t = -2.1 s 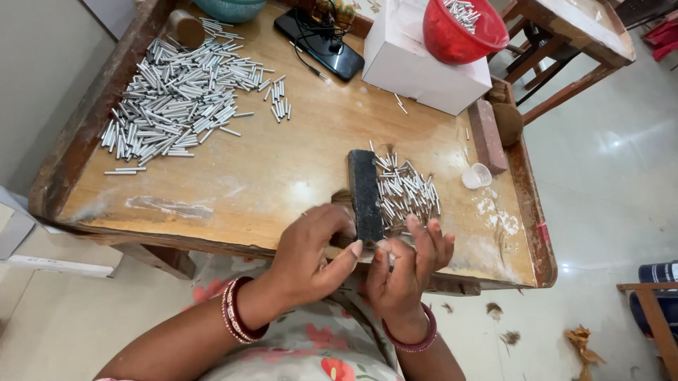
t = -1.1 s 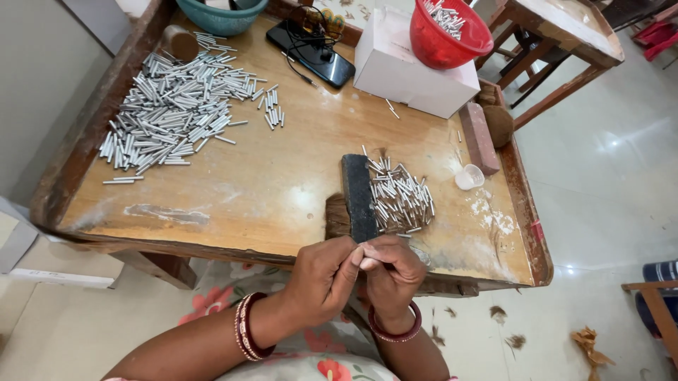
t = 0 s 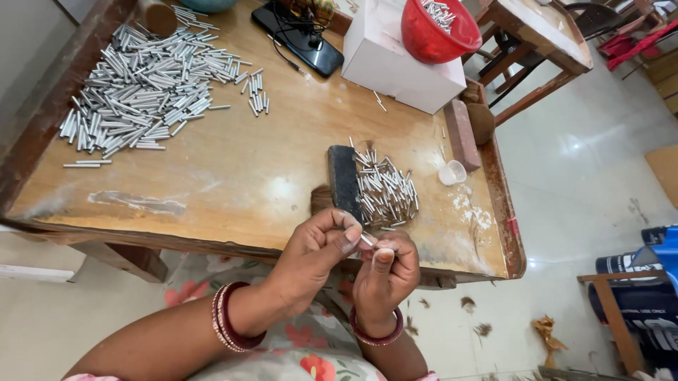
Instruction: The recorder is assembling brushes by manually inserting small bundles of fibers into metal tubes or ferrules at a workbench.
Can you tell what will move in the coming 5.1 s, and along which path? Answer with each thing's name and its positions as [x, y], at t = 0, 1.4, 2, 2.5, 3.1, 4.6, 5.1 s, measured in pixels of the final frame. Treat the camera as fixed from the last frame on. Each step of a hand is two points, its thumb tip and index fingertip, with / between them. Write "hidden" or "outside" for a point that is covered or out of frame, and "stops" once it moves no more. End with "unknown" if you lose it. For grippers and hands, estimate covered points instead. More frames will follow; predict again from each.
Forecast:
small silver metal tube: [367, 239] [366, 255] [359, 255] hidden hidden hidden hidden
small tuft of brown fibers: [377, 248] [361, 249] [352, 247] hidden hidden hidden hidden
small tuft of brown fibers: hidden hidden hidden hidden [319, 226] [386, 254] [390, 258]
left hand: [354, 231]/[357, 233] [354, 250]/[358, 252] [351, 249]/[350, 252] [342, 236]/[331, 172] [309, 237]/[308, 209] [248, 135]/[254, 126] [214, 100]/[212, 86]
right hand: [385, 252]/[381, 249] [361, 258]/[373, 251] [356, 255]/[368, 255] [349, 240]/[356, 228] [320, 231]/[325, 230] [380, 256]/[382, 250] [383, 253]/[386, 250]

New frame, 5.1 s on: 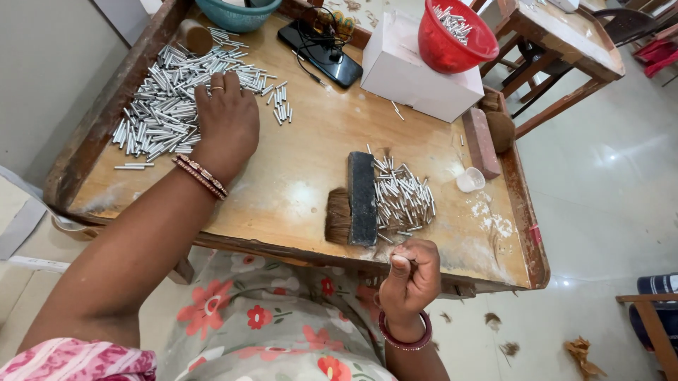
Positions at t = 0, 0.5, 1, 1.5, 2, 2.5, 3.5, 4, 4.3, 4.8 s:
small silver metal tube: hidden [385, 242] [384, 253] [388, 257] [386, 263] [385, 269] hidden hidden hidden hidden
small tuft of brown fibers: [407, 260] [396, 250] [393, 259] [394, 262] [380, 257] [375, 259] hidden hidden hidden hidden
small tuft of brown fibers: hidden hidden hidden hidden hidden hidden [340, 237] [364, 248] [369, 249] [363, 240]
left hand: [242, 111]/[241, 98] [376, 237]/[377, 238] [372, 241]/[377, 244] [373, 252]/[380, 250] [375, 257]/[379, 262] [376, 261]/[379, 267] [333, 250]/[335, 227] [346, 245]/[342, 229] [364, 252]/[355, 256] [348, 234]/[340, 242]
right hand: [399, 256]/[403, 253] [399, 258]/[396, 254] [397, 259]/[406, 258] [392, 262]/[405, 260] [380, 265]/[392, 263] [385, 268]/[394, 271] [344, 240]/[347, 239] [376, 248]/[379, 244] [375, 256]/[375, 248] [375, 253]/[381, 231]

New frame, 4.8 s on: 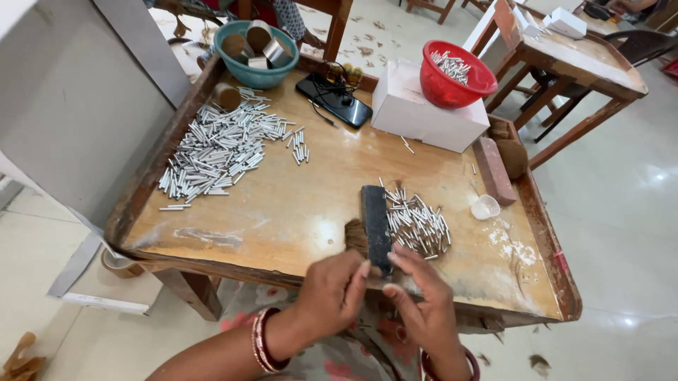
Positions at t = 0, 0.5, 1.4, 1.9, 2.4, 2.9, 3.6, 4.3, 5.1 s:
small tuft of brown fibers: [376, 271] [391, 282] [427, 283] [411, 282] [403, 289] [405, 289] [393, 283] [388, 281] hidden
left hand: [362, 265]/[355, 273] [383, 281]/[372, 288] [296, 176]/[301, 170] [386, 266]/[389, 270] [383, 275]/[385, 279] [388, 277]/[388, 280] [389, 285]/[394, 286] [386, 280]/[389, 281] [349, 287]/[354, 236]
right hand: [391, 284]/[395, 263] [389, 285]/[391, 283] [420, 281]/[422, 279] [418, 287]/[414, 284] [409, 292]/[418, 290] [409, 293]/[418, 289] [395, 292]/[406, 289] [395, 286]/[404, 289] [385, 273]/[392, 255]

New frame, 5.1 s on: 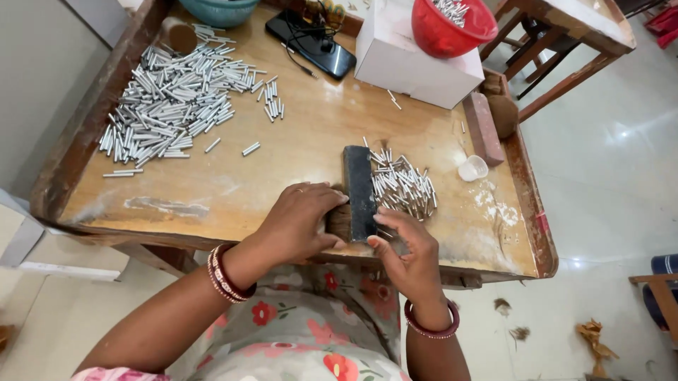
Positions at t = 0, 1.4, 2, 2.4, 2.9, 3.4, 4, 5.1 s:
small silver metal tube: [250, 147] [250, 147] [250, 147] [250, 147] [250, 147] [302, 183] [377, 234] [389, 244]
small tuft of brown fibers: hidden [362, 225] [367, 245] [363, 240] [368, 243] [405, 246] [399, 243] [383, 243]
left hand: [337, 248]/[342, 193] [333, 236]/[330, 229] [362, 245]/[351, 249] [353, 236]/[344, 243] [359, 245]/[351, 246] [256, 145]/[247, 132] [371, 227]/[374, 230] [375, 246]/[376, 246]
right hand: [376, 233]/[384, 214] [366, 225]/[368, 223] [367, 243]/[368, 241] [364, 261]/[368, 234] [367, 246]/[371, 244] [396, 241]/[399, 239] [406, 249]/[402, 245] [391, 256]/[410, 250]

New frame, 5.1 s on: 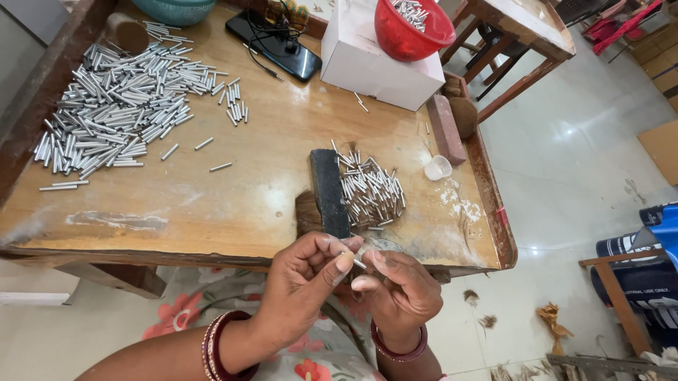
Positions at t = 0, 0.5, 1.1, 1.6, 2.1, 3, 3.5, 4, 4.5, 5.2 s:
small silver metal tube: [220, 167] [220, 167] [220, 167] [220, 167] [220, 167] [220, 167] [266, 201] [312, 234] [359, 268] [369, 289]
small tuft of brown fibers: hidden hidden hidden [303, 240] [331, 250] [370, 259] [375, 258] [383, 265] [364, 260] [359, 271]
left hand: [344, 261]/[345, 260] [346, 268]/[350, 268] [273, 228]/[280, 180] [299, 259]/[297, 231] [310, 256]/[302, 235] [237, 174]/[243, 161] [256, 151]/[255, 149] [359, 274]/[359, 273] [337, 247]/[340, 247] [340, 262]/[342, 259]
right hand: [360, 269]/[379, 262] [361, 265]/[369, 266] [332, 245]/[341, 235] [309, 245]/[314, 244] [342, 245]/[345, 239] [362, 260]/[361, 255] [368, 254]/[366, 251] [377, 262]/[376, 257] [372, 267]/[366, 262] [352, 271]/[367, 270]

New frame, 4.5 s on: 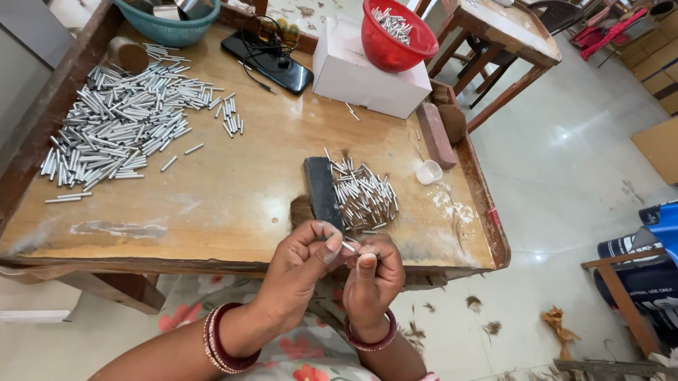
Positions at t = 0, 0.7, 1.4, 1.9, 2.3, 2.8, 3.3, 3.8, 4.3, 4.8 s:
small silver metal tube: [347, 246] [352, 259] [358, 269] [355, 268] [356, 271] [356, 271] hidden hidden hidden hidden
small tuft of brown fibers: [360, 253] [355, 261] [345, 260] [342, 257] [343, 261] [342, 260] hidden hidden hidden hidden
left hand: [333, 240]/[337, 241] [337, 254]/[339, 252] [338, 260]/[340, 263] [338, 263]/[342, 263] [338, 264]/[342, 264] [335, 263]/[337, 262] [306, 220]/[304, 196] [318, 245]/[315, 193] [266, 208]/[245, 172] [299, 253]/[297, 234]
right hand: [368, 258]/[363, 255] [348, 262]/[362, 260] [350, 267]/[361, 262] [345, 267]/[358, 266] [345, 268]/[356, 266] [351, 269]/[359, 269] [366, 211]/[370, 205] [332, 242]/[337, 229] [316, 251]/[322, 245] [309, 243]/[312, 238]

